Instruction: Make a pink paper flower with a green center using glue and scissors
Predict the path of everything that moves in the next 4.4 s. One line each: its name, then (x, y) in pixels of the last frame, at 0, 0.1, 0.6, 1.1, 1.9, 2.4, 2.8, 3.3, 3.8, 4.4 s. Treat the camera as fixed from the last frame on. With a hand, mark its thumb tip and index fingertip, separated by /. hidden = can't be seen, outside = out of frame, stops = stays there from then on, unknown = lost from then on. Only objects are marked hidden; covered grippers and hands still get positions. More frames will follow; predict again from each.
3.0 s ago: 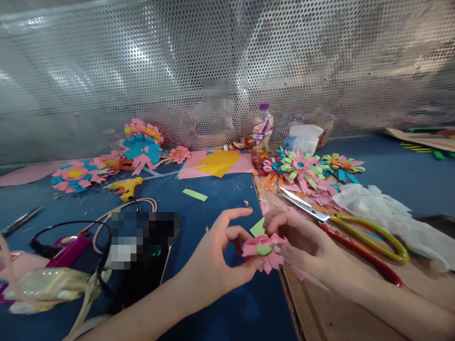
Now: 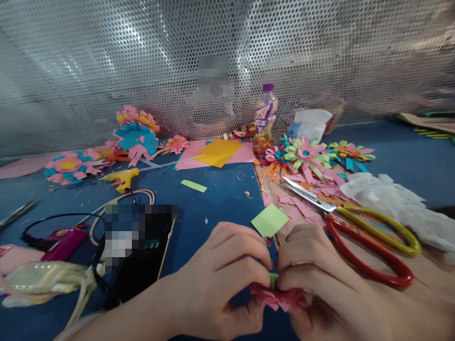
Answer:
pink paper flower with green center: (278, 293) (278, 292) (281, 293) (280, 293) (278, 289) (276, 291) (277, 286) (278, 284) (278, 280) (276, 268)
left hand: (262, 291)/(274, 290) (262, 290)/(274, 290) (261, 294)/(270, 291) (261, 295)/(271, 292) (255, 277)/(259, 256) (256, 277)/(265, 268) (252, 277)/(262, 273) (248, 270)/(263, 268) (245, 268)/(261, 251) (223, 240)/(240, 217)
right hand: (287, 289)/(282, 292) (285, 288)/(281, 292) (291, 293)/(282, 281) (290, 284)/(280, 290) (332, 305)/(294, 303) (328, 307)/(293, 306) (323, 299)/(294, 298) (320, 295)/(295, 294) (317, 287)/(295, 289) (318, 279)/(296, 277)

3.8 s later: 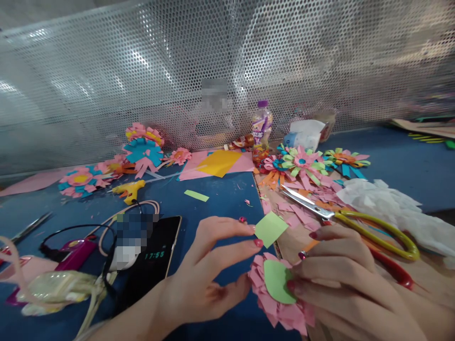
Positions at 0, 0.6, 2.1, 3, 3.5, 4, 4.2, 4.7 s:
pink paper flower with green center: (279, 287) (278, 275) (258, 268) stops
left hand: (245, 272)/(258, 255) (225, 246)/(239, 223) (247, 234)/(256, 233) (250, 240)/(253, 251) (210, 232)/(215, 208) (166, 205)/(173, 195) (171, 180)/(176, 176) (160, 162)/(164, 158)
right hand: (311, 288)/(290, 290) (312, 281)/(292, 279) (262, 244)/(255, 234) (282, 203)/(284, 210) (282, 188)/(285, 194) (158, 318)/outside (125, 309)/outside (129, 312)/outside

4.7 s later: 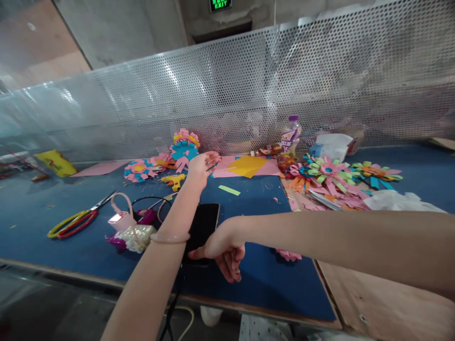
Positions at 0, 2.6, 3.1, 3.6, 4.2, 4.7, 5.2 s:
black smartphone: (202, 233) (219, 202) (220, 203) (221, 203) (221, 203) (236, 186) (284, 151)
left hand: (211, 156)/(214, 153) (223, 156)/(223, 173) stops
right hand: (188, 258)/(225, 293) (224, 188)/(224, 196) (224, 191)/(224, 197) (223, 189)/(224, 197) (229, 202)/(224, 198) (246, 173)/(241, 178) (293, 144)/(288, 144)

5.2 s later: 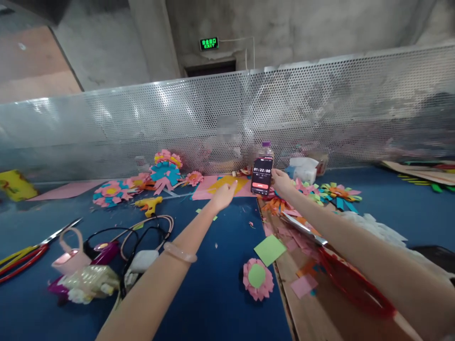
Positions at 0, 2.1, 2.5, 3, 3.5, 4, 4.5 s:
pink paper flower with green center: (257, 278) (257, 278) (257, 278) (257, 278) (257, 278) (257, 278) (268, 258)
yellow hot glue gun: (149, 205) (150, 190) (165, 168) (191, 199) (201, 212) stops
narrow green paper strip: (206, 214) (206, 214) (206, 214) (216, 215) (246, 213) (251, 213) (251, 213)
left hand: (238, 180)/(237, 194) (155, 193)/(138, 188) (165, 175)/(154, 170) (193, 204)/(185, 196) (207, 218)/(201, 212) (234, 217)/(234, 222) (250, 215)/(260, 230)
right hand: (268, 169)/(265, 169) (265, 317)/(251, 257) (233, 252)/(225, 232) (226, 224)/(219, 220) (255, 220)/(251, 223) (259, 282)/(245, 255) (267, 253)/(267, 258)

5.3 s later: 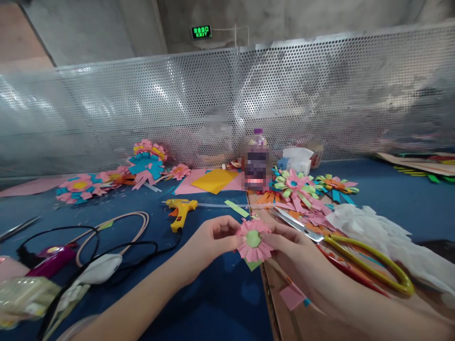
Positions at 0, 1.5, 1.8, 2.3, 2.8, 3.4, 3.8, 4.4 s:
pink paper flower with green center: (254, 240) (257, 257) (255, 251) (256, 249) (257, 241) (254, 239) (257, 243) (223, 227)
green paper square: (253, 263) (253, 263) (253, 263) (253, 263) (253, 263) (253, 263) (253, 263) (257, 252)
left hand: (247, 240)/(243, 239) (256, 260)/(252, 253) (256, 258)/(257, 253) (252, 243)/(247, 255) (256, 250)/(257, 249) (249, 246)/(246, 253) (252, 249)/(253, 245) (218, 218)/(217, 207)
right hand: (261, 232)/(261, 237) (260, 236)/(262, 249) (260, 236)/(256, 241) (259, 239)/(266, 253) (261, 233)/(261, 244) (259, 235)/(263, 247) (257, 240)/(252, 240) (267, 264)/(253, 234)

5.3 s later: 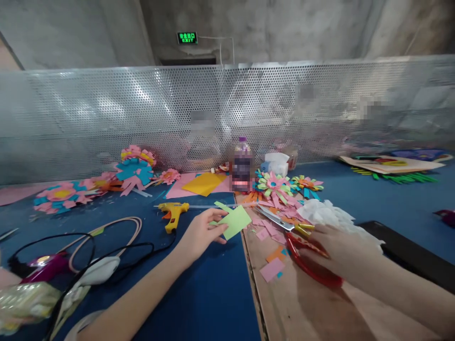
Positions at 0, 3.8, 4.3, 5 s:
green paper square: (235, 222) (244, 224) (252, 221) (246, 221)
scissors with red and yellow handles: (302, 237) (317, 241) stops
left hand: (230, 225)/(229, 215) (244, 222)/(241, 216) (250, 215)/(257, 221) (258, 227)/(260, 210)
right hand: (304, 244)/(308, 244) (275, 220)/(273, 225) (265, 223)/(254, 218) (265, 239)/(253, 236)

